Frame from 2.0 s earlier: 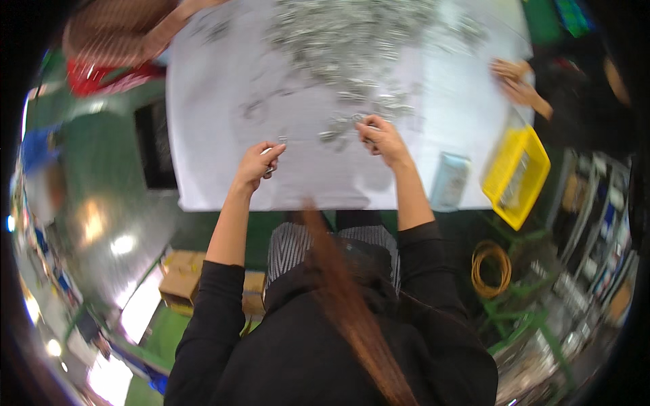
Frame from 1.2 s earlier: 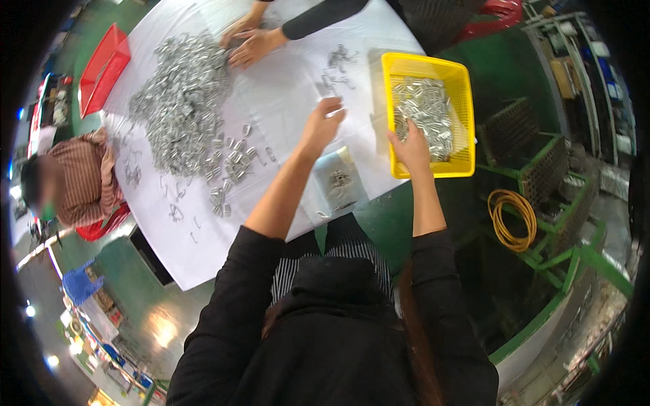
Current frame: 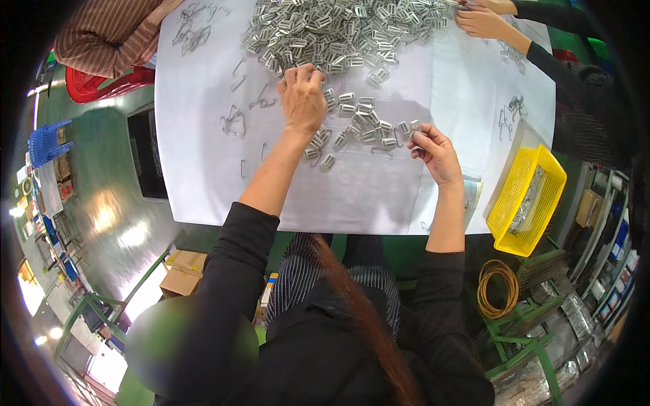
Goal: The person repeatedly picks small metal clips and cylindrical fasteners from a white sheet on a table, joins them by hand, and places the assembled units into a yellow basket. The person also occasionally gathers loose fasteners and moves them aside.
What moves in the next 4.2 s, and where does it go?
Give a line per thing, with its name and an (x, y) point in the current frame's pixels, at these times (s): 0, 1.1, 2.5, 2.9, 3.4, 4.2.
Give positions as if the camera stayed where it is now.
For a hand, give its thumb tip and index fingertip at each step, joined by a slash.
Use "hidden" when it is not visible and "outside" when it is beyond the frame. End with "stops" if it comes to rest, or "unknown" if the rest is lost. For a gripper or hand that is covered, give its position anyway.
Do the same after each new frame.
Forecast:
handful of metal clips: (415, 140) (380, 105) (416, 121) (422, 127) (397, 129) (427, 130)
handful of metal clips: hidden (315, 115) (341, 106) (371, 128) (327, 85) (334, 85)
left hand: (324, 88)/(331, 76) (329, 108)/(327, 107) (352, 98)/(347, 103) (381, 135)/(371, 121) (340, 86)/(326, 84) (344, 87)/(333, 83)
right hand: (416, 132)/(412, 128) (368, 107)/(375, 103) (418, 113)/(415, 118) (409, 115)/(410, 118) (396, 127)/(404, 122) (411, 124)/(413, 126)

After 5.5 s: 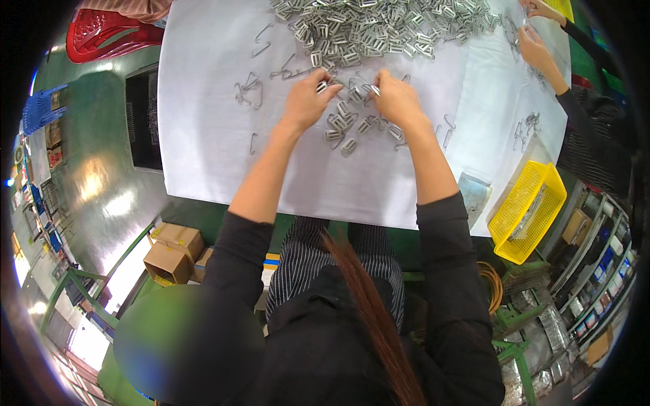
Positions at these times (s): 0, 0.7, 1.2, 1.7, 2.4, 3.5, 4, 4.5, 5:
handful of metal clips: (375, 90) (517, 208) hidden hidden hidden hidden hidden hidden hidden
handful of metal clips: hidden hidden hidden hidden (402, 126) (397, 119) (300, 90) (351, 81) (386, 118)
handful of metal clips: hidden hidden hidden (345, 124) (298, 83) (285, 69) (237, 100) (253, 108) (269, 115)
left hand: (343, 89)/(329, 84) (484, 152)/(475, 156) (453, 140)/(457, 133) (351, 113)/(346, 115) (315, 78)/(314, 79) (296, 71)/(283, 68) (250, 95)/(247, 98) (252, 105)/(261, 107) (284, 114)/(275, 117)
right hand: (375, 91)/(379, 82) (519, 194)/(515, 197) (512, 184)/(517, 176) (412, 138)/(418, 131) (400, 125)/(402, 127) (400, 108)/(397, 106) (296, 98)/(303, 85) (339, 78)/(343, 74) (378, 99)/(372, 94)

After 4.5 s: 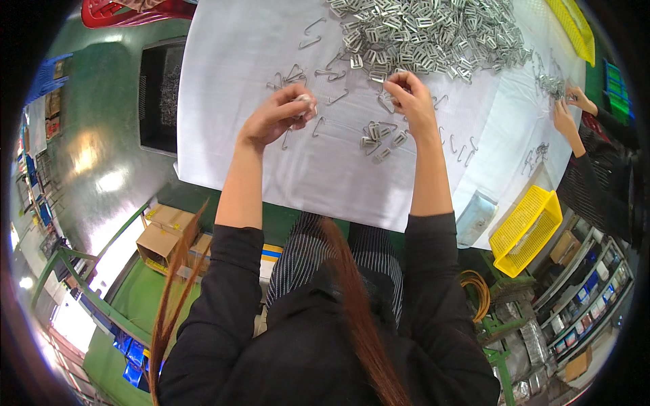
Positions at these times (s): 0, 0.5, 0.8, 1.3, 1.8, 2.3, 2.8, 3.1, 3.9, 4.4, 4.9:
handful of metal clips: (396, 93) (426, 135) (378, 127) (400, 131) (409, 126) (431, 140) (538, 247) hidden hidden hidden hidden
handful of metal clips: (303, 105) (308, 112) (319, 141) (345, 161) (380, 149) (392, 157) (546, 240) hidden hidden hidden hidden
bunch of wire hooks: (535, 157) (535, 157) (535, 157) (535, 157) (535, 157) (535, 157) (535, 157) (539, 151) (413, 130) stops
left hand: (304, 101)/(310, 105) (324, 114)/(313, 115) (335, 123)/(333, 121) (355, 155)/(354, 152) (383, 157)/(375, 145) (406, 158)/(396, 159) (546, 244)/(551, 230) (484, 147)/(490, 140) (348, 146)/(351, 140) (325, 164)/(330, 157) (451, 163)/(456, 160)
right hand: (386, 88)/(389, 84) (423, 117)/(417, 110) (369, 124)/(380, 125) (399, 136)/(407, 130) (405, 127)/(409, 119) (431, 144)/(434, 141) (543, 241)/(551, 239) (535, 143)/(546, 142) (465, 147)/(482, 138) (462, 158)/(484, 149) (460, 165)/(464, 163)

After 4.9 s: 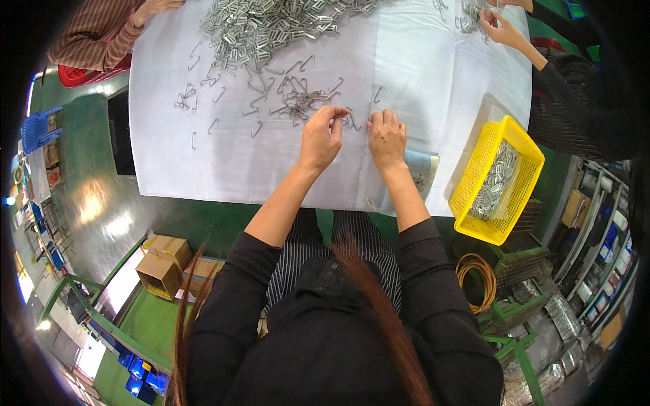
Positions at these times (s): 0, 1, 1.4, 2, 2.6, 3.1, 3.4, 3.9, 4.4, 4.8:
bunch of wire hooks: (299, 101) (301, 105) (219, 135) (178, 123) (178, 123) (178, 123) (178, 123) (173, 118) (166, 118) (157, 125)
slotted metal clip: hidden hidden hidden hidden (122, 104) (122, 104) (117, 115) (136, 101) (146, 84) (146, 103)
left hand: (338, 118)/(343, 113) (266, 125)/(256, 103) (181, 92)/(173, 80) (236, 192)/(242, 171) (231, 188)/(234, 166) (228, 165)/(231, 145) (228, 166)/(232, 146) (217, 117)/(217, 96) (217, 103)/(217, 81) (176, 118)/(168, 100)
right hand: (373, 123)/(376, 120) (305, 97)/(318, 71) (212, 111)/(222, 85) (212, 112)/(219, 88) (187, 90)/(187, 68) (173, 88)/(178, 80) (158, 98)/(167, 94) (182, 82)/(186, 84) (195, 66)/(197, 58) (196, 82)/(199, 74)

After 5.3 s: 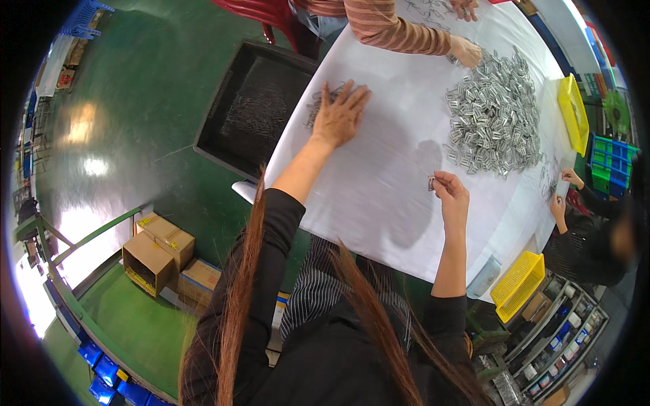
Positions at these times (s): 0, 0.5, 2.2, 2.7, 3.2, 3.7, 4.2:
slotted metal clip: (432, 184) (455, 206) (508, 211) hidden hidden hidden hidden
clump of metal clips: hidden hidden hidden (473, 150) (512, 142) hidden hidden
left hand: (361, 112)/(369, 93) (316, 146)/(326, 126) (440, 151)/(439, 142) (467, 132)/(458, 113) (516, 142)/(509, 139) (477, 152)/(475, 137) (434, 191)/(438, 185)
right hand: (436, 182)/(435, 175) (452, 204)/(453, 197) (478, 208)/(479, 202) (475, 164)/(503, 151) (506, 146)/(509, 134) (533, 173)/(532, 166) (461, 214)/(466, 204)

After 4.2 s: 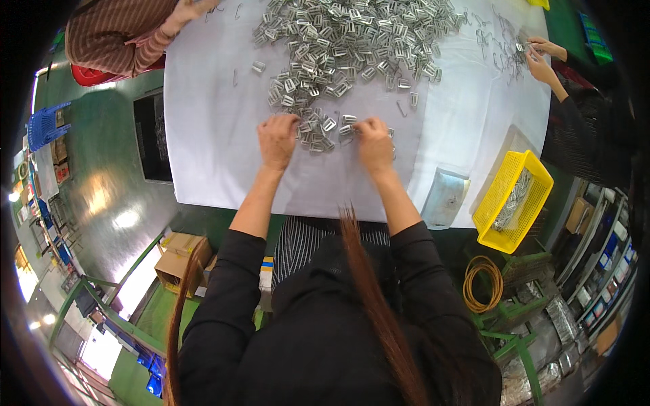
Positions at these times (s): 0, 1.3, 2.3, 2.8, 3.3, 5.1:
handful of metal clips: (351, 125) (414, 127) (418, 155) (407, 150) (407, 146) hidden
handful of metal clips: (295, 126) (334, 118) (341, 129) (346, 137) (355, 123) hidden
left hand: (296, 126)/(296, 118) (336, 111)/(337, 111) (350, 137)/(344, 129) (353, 144)/(347, 135) (364, 129)/(357, 116) (292, 111)/(289, 95)
right hand: (360, 133)/(359, 119) (411, 113)/(406, 111) (406, 146)/(407, 148) (391, 146)/(395, 143) (400, 140)/(401, 141) unknown

